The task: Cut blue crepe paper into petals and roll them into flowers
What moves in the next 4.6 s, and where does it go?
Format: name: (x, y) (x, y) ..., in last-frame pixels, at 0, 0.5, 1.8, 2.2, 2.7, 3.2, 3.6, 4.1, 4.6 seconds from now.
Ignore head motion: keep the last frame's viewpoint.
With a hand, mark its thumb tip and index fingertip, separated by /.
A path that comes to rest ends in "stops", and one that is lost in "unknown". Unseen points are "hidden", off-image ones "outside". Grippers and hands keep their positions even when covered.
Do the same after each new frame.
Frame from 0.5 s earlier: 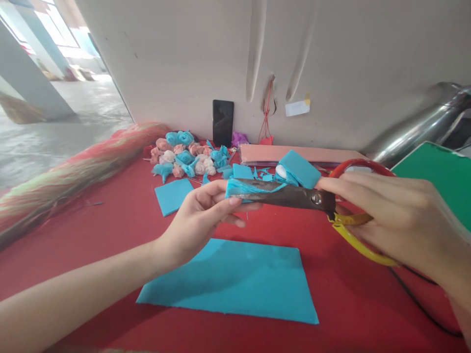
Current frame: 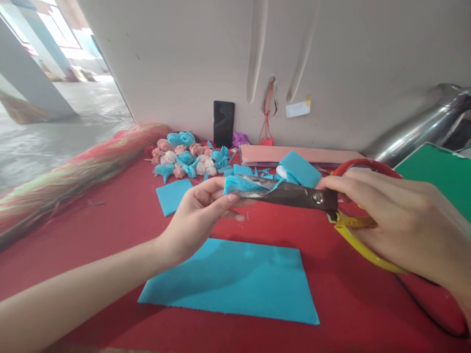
scissors with red and yellow handles: (325, 200) (324, 201) (319, 204) (315, 208) (314, 207) (334, 185) (316, 191) (304, 205) (305, 215)
small folded blue crepe paper piece: (241, 185) (241, 188) (243, 193) (245, 197) (246, 203) (247, 196) (268, 211) (273, 241) (240, 198)
left hand: (241, 197)/(244, 192) (241, 199)/(245, 194) (242, 201)/(239, 195) (246, 205)/(239, 199) (247, 204)/(245, 200) (243, 201)/(237, 198) (256, 221)/(257, 223) (273, 256)/(276, 249) (250, 215)/(250, 183)
right hand: (352, 197)/(322, 188) (350, 201)/(322, 192) (341, 202)/(318, 193) (340, 203)/(312, 194) (336, 205)/(317, 196) (311, 193)/(311, 189) (287, 202)/(292, 195) (292, 233)/(286, 213) (284, 221)/(276, 208)

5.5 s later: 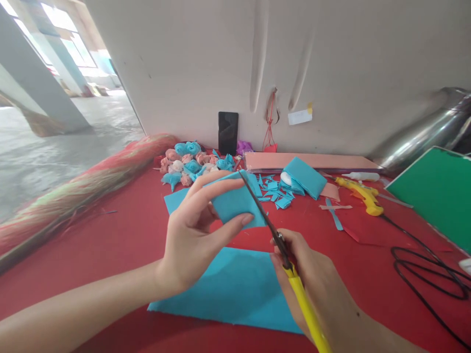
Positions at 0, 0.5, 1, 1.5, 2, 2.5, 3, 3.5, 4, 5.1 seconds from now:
scissors with red and yellow handles: (286, 259) (289, 258) (286, 255) (286, 256) (287, 257) (292, 239) (305, 220) (305, 237) (334, 218) (287, 238)
small folded blue crepe paper piece: (238, 203) (239, 203) (234, 203) (239, 205) (242, 206) (241, 205) (241, 204) (241, 206) (276, 241) (240, 198)
left hand: (248, 217)/(242, 184) (249, 218)/(245, 180) (248, 217)/(240, 184) (250, 223)/(241, 188) (251, 220)/(242, 187) (252, 217)/(242, 188) (249, 214)/(244, 190) (243, 207)/(238, 192) (260, 255)/(277, 278) (249, 202)/(250, 213)
right hand: (275, 257)/(272, 243) (277, 250)/(272, 248) (282, 262)/(274, 240) (285, 257)/(278, 240) (286, 256)/(278, 243) (280, 236)/(279, 237) (283, 220)/(282, 217) (278, 240)/(276, 231) (298, 224)/(297, 218) (268, 232)/(262, 233)

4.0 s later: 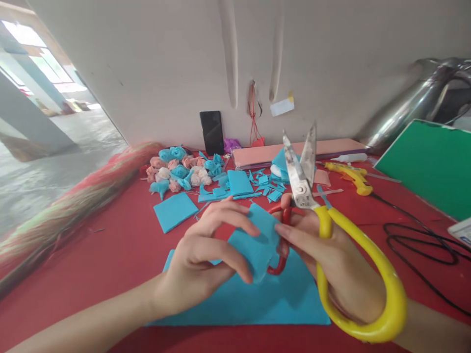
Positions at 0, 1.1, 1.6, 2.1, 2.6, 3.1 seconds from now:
scissors with red and yellow handles: (312, 208) (275, 233) stops
small folded blue crepe paper piece: (256, 240) (219, 199) (225, 207) (226, 207) (225, 205) (223, 203)
left hand: (242, 257)/(256, 280) (228, 203)/(231, 214) (235, 210)/(230, 224) (234, 209)/(221, 228) (231, 210)/(230, 218) (230, 208)/(230, 214)
right hand: (276, 219)/(277, 213) (256, 230)/(250, 231) (259, 247)/(250, 236) (253, 241)/(251, 242) (258, 241)/(257, 251) (258, 239)/(260, 258)

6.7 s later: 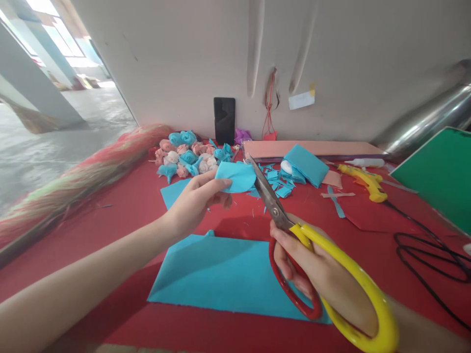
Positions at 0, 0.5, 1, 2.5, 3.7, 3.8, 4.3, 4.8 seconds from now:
scissors with red and yellow handles: (287, 227) (283, 229) (286, 229) (280, 233) (299, 200) (303, 199) (320, 189) (314, 186)
small folded blue crepe paper piece: (237, 177) (238, 180) (238, 182) (237, 186) (246, 185) (252, 199) (268, 228) (263, 213)
left hand: (232, 182)/(229, 193) (233, 187)/(232, 196) (234, 188)/(232, 199) (232, 190)/(227, 202) (237, 191)/(245, 195) (233, 197)/(255, 192) (249, 194)/(272, 208) (267, 222)/(266, 234)
right hand: (270, 227)/(278, 255) (268, 238)/(262, 238) (270, 229)/(269, 244) (267, 234)/(272, 261) (284, 201)/(285, 205) (288, 201)/(289, 201) (289, 222)/(292, 197) (295, 203)/(292, 193)

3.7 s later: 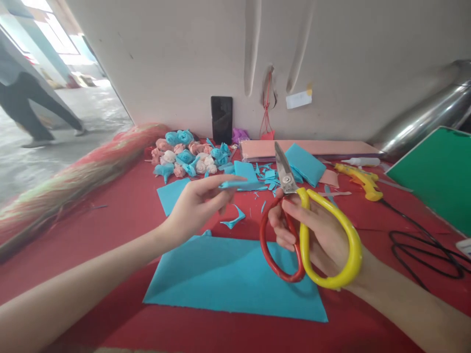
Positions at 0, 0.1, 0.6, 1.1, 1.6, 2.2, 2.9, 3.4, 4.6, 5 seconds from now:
scissors with red and yellow handles: (294, 200) (298, 198) (314, 189) (309, 185) (306, 190) (305, 198) (319, 193) (318, 187) stops
small folded blue crepe paper piece: (241, 185) (248, 199) (263, 228) (258, 213) (264, 214) (283, 266) (268, 231) (272, 229) (266, 233) (280, 261)
left hand: (232, 191)/(240, 195) (229, 197)/(250, 192) (244, 194)/(267, 208) (262, 222)/(261, 234) (267, 226)/(268, 237) (273, 252)/(274, 238) (261, 226)/(247, 217) (263, 242)/(281, 236) (275, 241)/(259, 244) (272, 243)/(260, 232)
right hand: (279, 201)/(280, 204) (282, 201)/(284, 200) (283, 222)/(288, 196) (291, 202)/(288, 192) (274, 220)/(282, 196) (270, 236)/(277, 205) (278, 226)/(291, 195) (285, 210)/(290, 192) (280, 224)/(286, 203) (282, 222)/(288, 199)

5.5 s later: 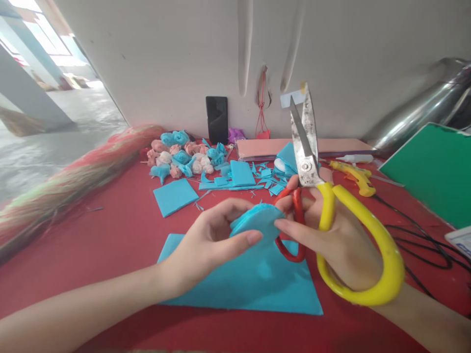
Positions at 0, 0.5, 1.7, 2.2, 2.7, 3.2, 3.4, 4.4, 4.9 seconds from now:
scissors with red and yellow handles: (315, 186) (302, 190) (273, 234) stops
small folded blue crepe paper piece: (259, 227) (258, 239) (219, 193) (225, 199) (225, 200) stops
left hand: (263, 231)/(260, 222) (267, 240)/(270, 260) (230, 192)/(230, 214) (231, 197)/(213, 227) (232, 197)/(224, 223) (231, 196)/(231, 215) (229, 196)/(230, 214) (231, 196)/(225, 219) (231, 199)/(223, 222)
right hand: (275, 216)/(282, 202) (275, 213)/(276, 198) (255, 249)/(250, 237) (252, 246)/(248, 240) (254, 245)/(254, 250) (253, 248)/(252, 247) (256, 247)/(252, 244) unknown

